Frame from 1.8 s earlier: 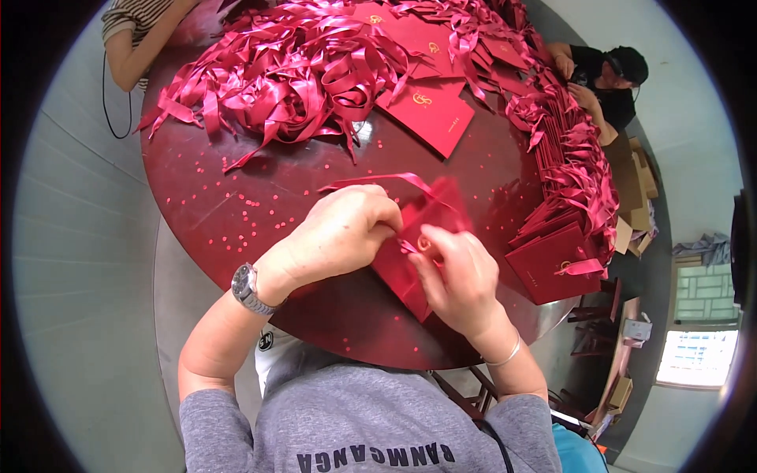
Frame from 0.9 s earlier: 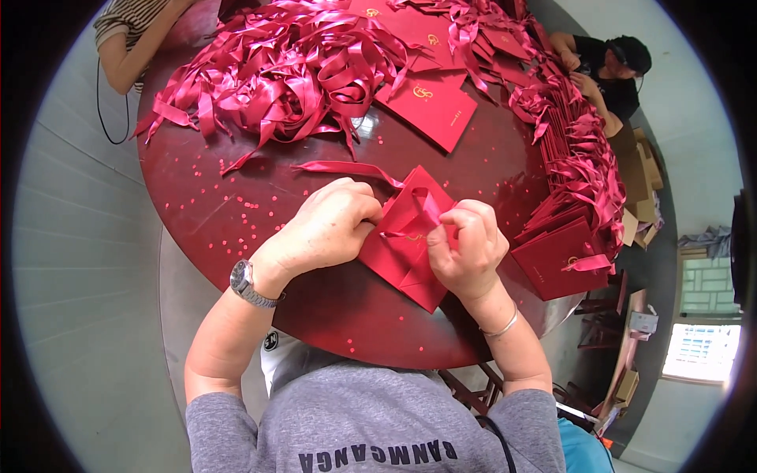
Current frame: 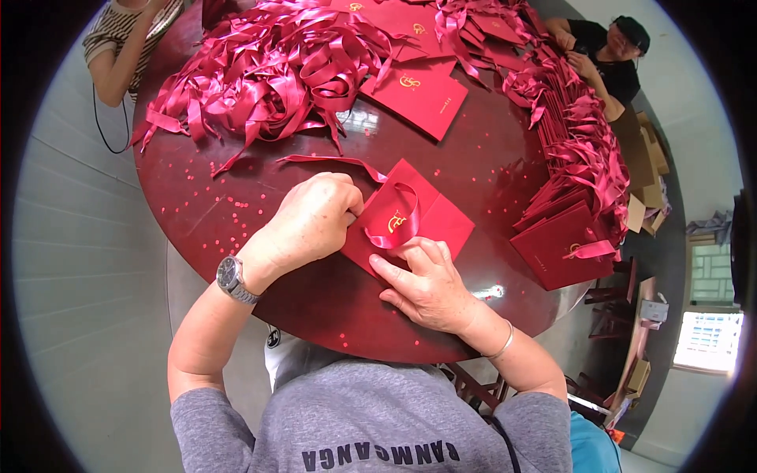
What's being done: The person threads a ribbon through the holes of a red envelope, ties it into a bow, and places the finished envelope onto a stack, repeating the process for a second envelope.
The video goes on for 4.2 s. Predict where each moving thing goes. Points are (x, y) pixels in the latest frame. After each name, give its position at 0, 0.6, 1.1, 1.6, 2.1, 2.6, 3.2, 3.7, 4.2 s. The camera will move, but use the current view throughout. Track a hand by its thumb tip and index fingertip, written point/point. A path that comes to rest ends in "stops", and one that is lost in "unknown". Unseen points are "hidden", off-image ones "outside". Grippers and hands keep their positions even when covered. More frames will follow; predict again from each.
red paper gift bag with gold logo: (408, 226) (402, 226) (399, 229) (400, 228) (397, 231) (396, 235) (400, 236) (400, 235) (420, 252)
pink satin ribbon: (413, 225) (407, 224) (378, 214) (372, 209) (369, 207) (369, 220) (387, 213) (372, 208) (398, 211)
left hand: (344, 215)/(348, 214) (339, 220)/(343, 217) (298, 188)/(298, 188) (293, 177)/(289, 176) (275, 183)/(280, 152) (353, 263)/(354, 236) (321, 208)/(319, 205) (296, 172)/(298, 161) (326, 249)/(329, 225)
right hand: (386, 296)/(377, 261) (384, 299)/(373, 264) (385, 299)/(372, 263) (385, 299)/(372, 263) (400, 248)/(388, 223) (390, 214)/(390, 205) (391, 273)/(388, 247) (388, 271)/(383, 247) (438, 208)/(444, 183)

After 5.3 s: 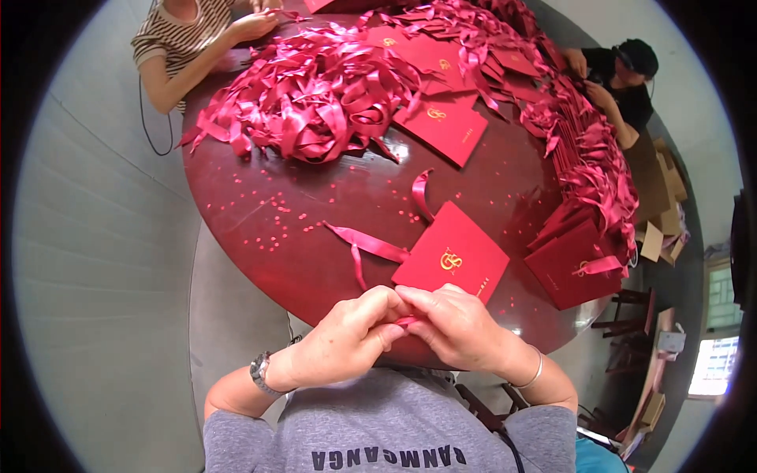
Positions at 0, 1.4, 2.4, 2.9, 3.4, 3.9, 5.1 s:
red paper gift bag with gold logo: (451, 260) (445, 256) (437, 256) (442, 258) (442, 276) stops
pink satin ribbon: (364, 284) (435, 303) (433, 310) (440, 311) (438, 313) (443, 314) (424, 302)
left hand: (404, 327)/(401, 312) (434, 230)/(439, 229) (426, 229)/(434, 216) (434, 227)/(443, 218) (427, 229)/(437, 228) (417, 227)/(422, 226) (391, 355)/(389, 352)
right hand: (408, 329)/(400, 287) (458, 236)/(462, 228) (443, 225)/(444, 222) (446, 221)/(449, 213) (440, 236)/(442, 226) (469, 235)/(460, 228) (463, 253)/(458, 238)

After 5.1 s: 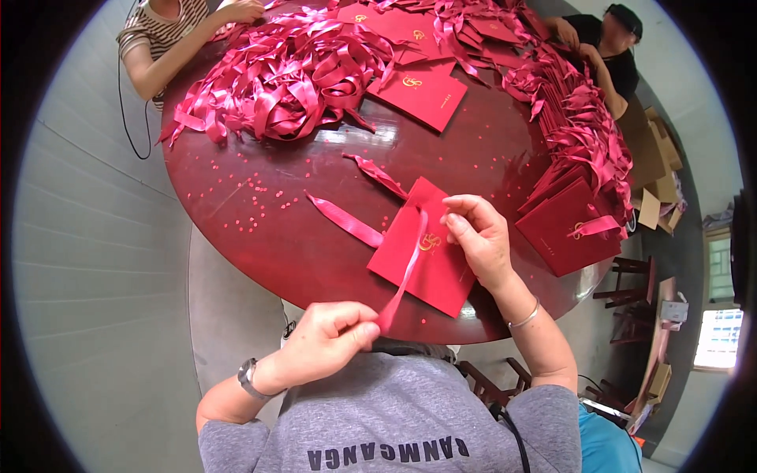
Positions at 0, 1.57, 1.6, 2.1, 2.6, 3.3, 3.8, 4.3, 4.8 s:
red paper gift bag with gold logo: (428, 246) (435, 260) (437, 261) (434, 235) (412, 222) (412, 219) (410, 187) (410, 181) (408, 188)
pink satin ribbon: (347, 221) (347, 221) (347, 221) (342, 173) (331, 157) (330, 163) (309, 174) (295, 181) (322, 183)
pink satin ribbon: (408, 272) (456, 270) (456, 270) (429, 263) (423, 192) (424, 189) (411, 172) (406, 165) (408, 173)
left hand: (377, 330)/(376, 328) (392, 276)/(386, 254) (392, 273)/(386, 251) (380, 225)/(381, 216) (378, 207)/(386, 187) (377, 211)/(386, 188) (376, 205)/(384, 177) (376, 197)/(386, 177) (365, 203)/(369, 200)
right hand: (447, 219)/(441, 203) (536, 286)/(531, 259) (542, 286)/(536, 259) (427, 235)/(418, 221) (404, 220)/(404, 213) (405, 216)/(407, 215) (391, 211)/(402, 217) (396, 201)/(401, 202) (392, 212)/(392, 207)

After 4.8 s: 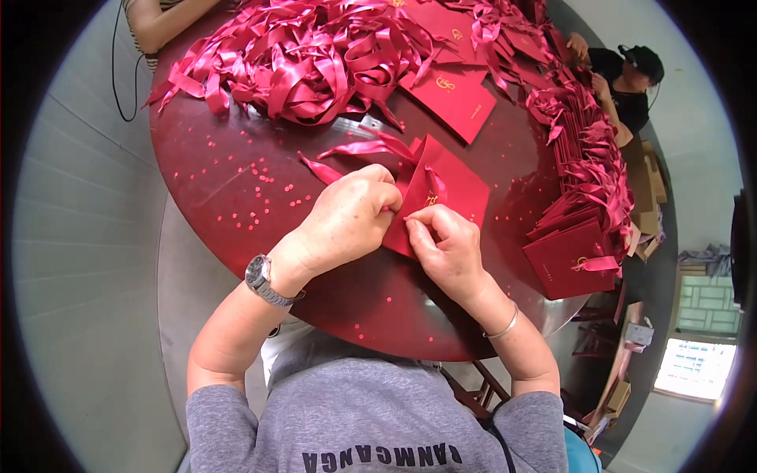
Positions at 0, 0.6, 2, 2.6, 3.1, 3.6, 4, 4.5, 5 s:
pink satin ribbon: (322, 170) (322, 170) (322, 170) (322, 170) (322, 170) (322, 170) (322, 170) (322, 170) (331, 189)
pink satin ribbon: (435, 186) (416, 197) (430, 202) (427, 203) (412, 199) (411, 194) (402, 193) (398, 194) (382, 184)
left hand: (384, 210)/(389, 207) (283, 173)/(284, 171) (293, 195)/(294, 195) (379, 145)/(389, 137) (364, 139)/(369, 139) (364, 135)/(372, 126) (347, 126)/(344, 128) (328, 171)/(332, 158) (297, 171)/(295, 171)
right hand: (412, 223)/(412, 218) (443, 208)/(451, 179) (449, 185)/(446, 189) (440, 189)/(429, 191) (431, 192)/(415, 184) (424, 193)/(410, 184) (419, 198)/(407, 188) stops

